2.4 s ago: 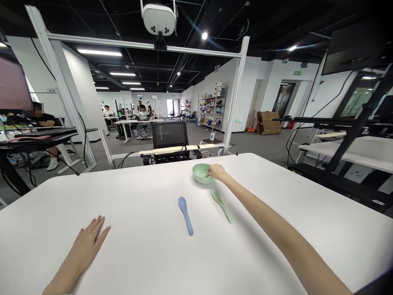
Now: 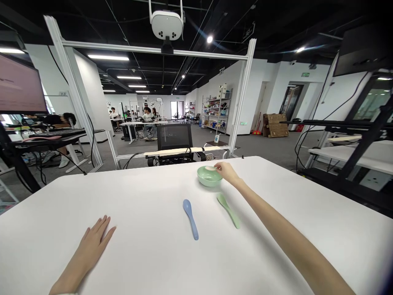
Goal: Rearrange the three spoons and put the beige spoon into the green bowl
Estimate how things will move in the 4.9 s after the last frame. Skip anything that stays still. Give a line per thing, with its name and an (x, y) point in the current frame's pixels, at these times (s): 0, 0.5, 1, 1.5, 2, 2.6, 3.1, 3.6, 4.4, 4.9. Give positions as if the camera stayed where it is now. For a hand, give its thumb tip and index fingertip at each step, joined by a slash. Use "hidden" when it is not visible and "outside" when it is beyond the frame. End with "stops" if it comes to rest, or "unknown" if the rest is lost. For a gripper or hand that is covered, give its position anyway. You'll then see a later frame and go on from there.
beige spoon: (214, 169) (217, 185) (169, 210) (187, 217) (189, 219) stops
blue spoon: (191, 219) (191, 219) (190, 216) (219, 195) (264, 199) (265, 200) (265, 200) (265, 200) (266, 201) (269, 202)
left hand: (111, 230)/(109, 218) (160, 213)/(161, 221) (175, 204)/(172, 220) (188, 211)/(186, 223) (188, 213)/(190, 229) (190, 213)/(191, 231) (192, 213)/(193, 232) (192, 213)/(193, 231) (192, 213)/(193, 231) (160, 208)/(157, 215)
right hand: (219, 170)/(214, 169) (222, 191)/(221, 190) (182, 218)/(186, 203) (222, 202)/(218, 191) (265, 202)/(260, 198) (267, 205)/(262, 202) (267, 204)/(261, 201) (267, 204)/(261, 202) (266, 205)/(262, 199) (254, 196)/(249, 190)

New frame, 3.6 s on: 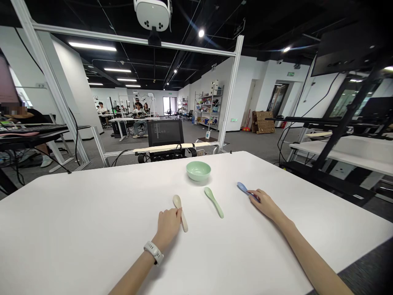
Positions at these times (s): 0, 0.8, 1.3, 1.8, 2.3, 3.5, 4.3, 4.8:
beige spoon: (181, 213) (181, 213) (180, 212) (180, 212) (180, 212) (197, 169) (200, 173) (201, 174)
left hand: (180, 207)/(182, 223) (180, 207)/(181, 223) (148, 203)/(146, 210) unknown
right hand: (250, 195)/(245, 193) (249, 196)/(246, 191) (238, 188)/(234, 183) (219, 193)/(217, 187) (220, 193)/(217, 188) (200, 172)/(197, 174) (200, 167)/(201, 170) (221, 193)/(216, 188)

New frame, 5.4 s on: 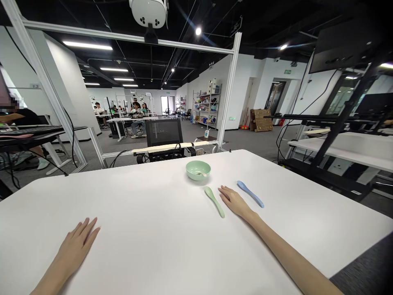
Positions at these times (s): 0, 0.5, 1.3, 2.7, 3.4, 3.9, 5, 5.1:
beige spoon: (201, 174) (201, 174) (191, 181) (179, 209) (179, 213) stops
blue spoon: (251, 193) (251, 193) (251, 193) (251, 193) (251, 193) (251, 193) (215, 198) (216, 197)
green spoon: (214, 202) (214, 202) (214, 202) (214, 202) (211, 199) (237, 191) (240, 195) (240, 195)
right hand: (221, 194)/(218, 190) (206, 168)/(204, 169) (193, 181)/(191, 181) (180, 211)/(178, 211) (212, 200)/(212, 197) (239, 194)/(235, 191) (216, 201)/(216, 196) (217, 201)/(217, 196)

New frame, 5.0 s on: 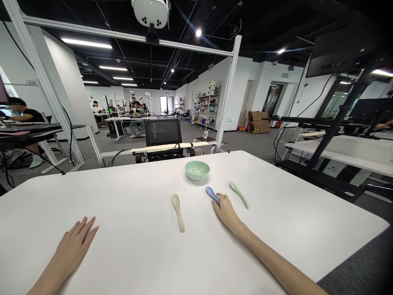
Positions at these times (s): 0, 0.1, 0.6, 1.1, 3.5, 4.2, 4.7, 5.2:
beige spoon: (179, 212) (179, 212) (179, 212) (179, 212) (179, 212) (179, 212) (179, 212) (183, 197)
right hand: (216, 200)/(215, 195) (216, 200)/(216, 195) (217, 200)/(213, 199) (219, 192)/(219, 193) (222, 193)/(220, 187) (223, 193)/(221, 187) (194, 197)/(196, 200) (186, 201)/(184, 198)

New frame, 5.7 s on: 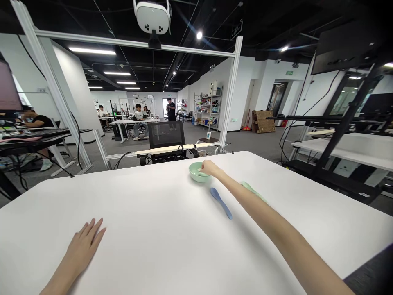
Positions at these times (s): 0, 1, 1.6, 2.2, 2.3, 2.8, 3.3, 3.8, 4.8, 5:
beige spoon: (203, 173) (204, 176) (204, 176) (203, 174) (203, 175) (205, 166) (226, 190) (223, 195) (218, 198) (218, 198)
blue spoon: (221, 202) (221, 202) (221, 202) (221, 202) (221, 202) (221, 202) (221, 202) (201, 206) (191, 209) (191, 209)
left hand: (99, 232)/(99, 221) (98, 234)/(101, 223) (98, 234)/(100, 223) (99, 233)/(101, 222) (100, 233)/(101, 222) (101, 230)/(101, 219) (220, 214)/(219, 201) (211, 221)/(208, 207) (200, 224)/(198, 208) (200, 224)/(198, 208)
right hand: (200, 171)/(202, 172) (224, 192)/(221, 186) (225, 194)/(222, 190) (205, 170)/(204, 171) (202, 172)/(202, 175) (205, 168)/(204, 167) (225, 192)/(226, 191) (223, 197)/(226, 197) (219, 203)/(221, 202) (219, 203)/(221, 201)

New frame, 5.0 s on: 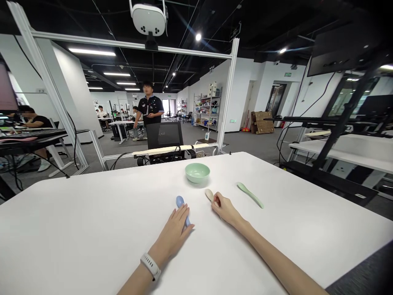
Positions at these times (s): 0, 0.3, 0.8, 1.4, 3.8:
left hand: (193, 225)/(192, 209) (194, 225)/(192, 209) (194, 225)/(192, 209) (194, 225)/(191, 209) (89, 239)/(91, 230)

